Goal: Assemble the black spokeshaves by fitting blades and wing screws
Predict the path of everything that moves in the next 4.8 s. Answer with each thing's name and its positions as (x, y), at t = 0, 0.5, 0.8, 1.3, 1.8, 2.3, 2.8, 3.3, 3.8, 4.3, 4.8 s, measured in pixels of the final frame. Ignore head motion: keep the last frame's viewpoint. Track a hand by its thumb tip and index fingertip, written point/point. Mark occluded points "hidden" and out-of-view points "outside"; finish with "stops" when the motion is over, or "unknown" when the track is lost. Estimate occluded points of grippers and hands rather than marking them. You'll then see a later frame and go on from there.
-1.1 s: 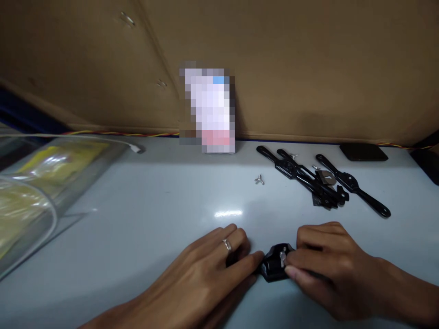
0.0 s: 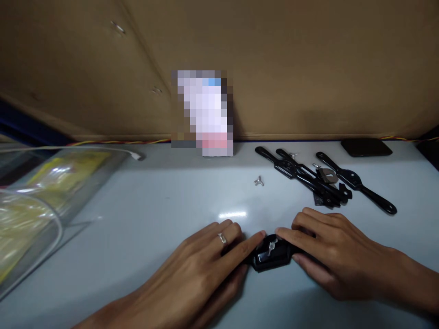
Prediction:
left hand: (239, 258)/(267, 237) (239, 260)/(268, 237) (239, 257)/(264, 238) (240, 259)/(260, 253) (239, 258)/(260, 251) (241, 258)/(266, 237) (239, 259)/(267, 236) (239, 259)/(267, 236) (240, 256)/(262, 244) (240, 259)/(257, 256) (242, 258)/(253, 259)
right hand: (297, 252)/(278, 240) (299, 251)/(278, 241) (298, 250)/(280, 243) (297, 250)/(290, 252) (299, 249)/(284, 246) (311, 251)/(278, 250) (313, 257)/(268, 242) (315, 256)/(272, 252) (305, 254)/(277, 243) (303, 251)/(283, 247) (303, 248)/(290, 251)

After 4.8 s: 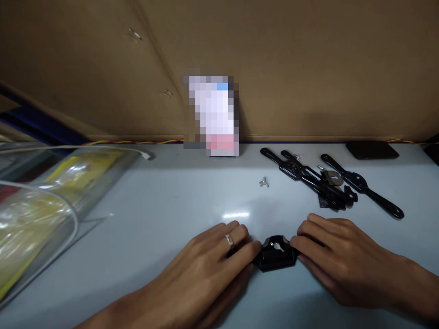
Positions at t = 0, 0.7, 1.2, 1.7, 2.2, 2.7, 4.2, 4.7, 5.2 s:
black spokeshave with blade and cap: (276, 255) (276, 255) (276, 256) (276, 256) (276, 256) (275, 256) (277, 260) (278, 278) (256, 213)
silver wing screw: (277, 246) (277, 246) (277, 246) (277, 246) (277, 246) (277, 246) (280, 251) (283, 269) (258, 207)
left hand: (248, 258)/(259, 260) (243, 261)/(260, 262) (245, 260)/(262, 259) (241, 259)/(261, 260) (242, 260)/(261, 260) (243, 258)/(263, 259) (241, 268)/(260, 274) unknown
right hand: (308, 250)/(295, 253) (307, 250)/(296, 253) (307, 251)/(289, 246) (309, 250)/(289, 246) (309, 250)/(289, 245) (319, 256)/(288, 254) (286, 260)/(289, 257) (284, 265)/(298, 277) (328, 181)/(324, 189)

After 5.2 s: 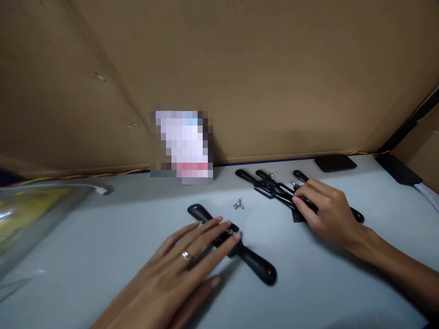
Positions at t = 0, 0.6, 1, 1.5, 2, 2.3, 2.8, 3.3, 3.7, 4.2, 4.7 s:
black spokeshave with blade and cap: (228, 239) (196, 259) (179, 264) (179, 264) (179, 264) (179, 264) stops
left hand: (212, 272)/(241, 242) (197, 272)/(218, 269) (205, 279)/(220, 277) (206, 282)/(221, 278) (206, 284)/(221, 277) (204, 284)/(222, 277) (204, 284)/(221, 277) (203, 285)/(222, 277) (201, 286)/(222, 278) stops
right hand: (297, 196)/(296, 203) (269, 198)/(272, 205) (214, 152)/(213, 156) (210, 134)/(200, 121) (208, 134)/(195, 114) (207, 135)/(196, 114) stops

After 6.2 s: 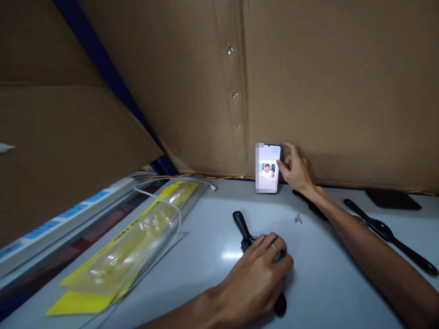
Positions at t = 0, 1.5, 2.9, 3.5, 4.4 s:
right hand: (279, 162)/(280, 148) (271, 189)/(275, 185) (271, 189)/(275, 186) (275, 194)/(275, 186) (273, 191)/(277, 184)

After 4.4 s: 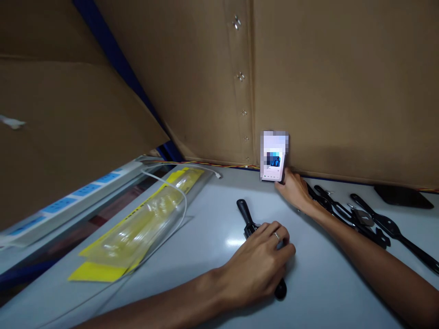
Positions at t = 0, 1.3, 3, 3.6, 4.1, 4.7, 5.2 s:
black spokeshave with blade and cap: (257, 240) (257, 241) (257, 241) (256, 241) (257, 242) (242, 216) (240, 211)
black spokeshave body: (324, 204) (324, 204) (324, 204) (324, 204) (324, 204) (328, 212) (326, 247)
left hand: (274, 263)/(287, 263) (274, 263)/(288, 263) (273, 263)/(287, 263) (273, 261)/(289, 263) (270, 221)/(282, 226) (271, 244)/(288, 249) (289, 271)/(306, 275)

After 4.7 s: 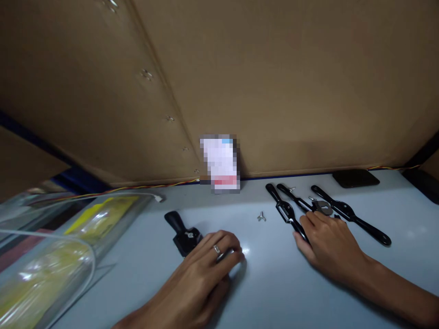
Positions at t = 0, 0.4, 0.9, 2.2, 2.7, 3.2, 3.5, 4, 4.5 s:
black spokeshave body: (286, 212) (278, 256) (289, 282) hidden hidden (292, 286) (290, 292) stops
gray slotted steel blade: (324, 207) (324, 207) (324, 207) (322, 205) (326, 208) (324, 207) (290, 276) (292, 281) (294, 261)
left hand: (224, 268)/(246, 266) (241, 298)/(262, 294) unknown
right hand: (299, 231)/(304, 233) (292, 251)/(293, 259) (284, 271)/(289, 266) (328, 213)/(316, 204) (327, 219)/(327, 209) (315, 208)/(326, 207) (290, 274)/(303, 275) (290, 270)/(292, 277) (294, 249)/(297, 257)

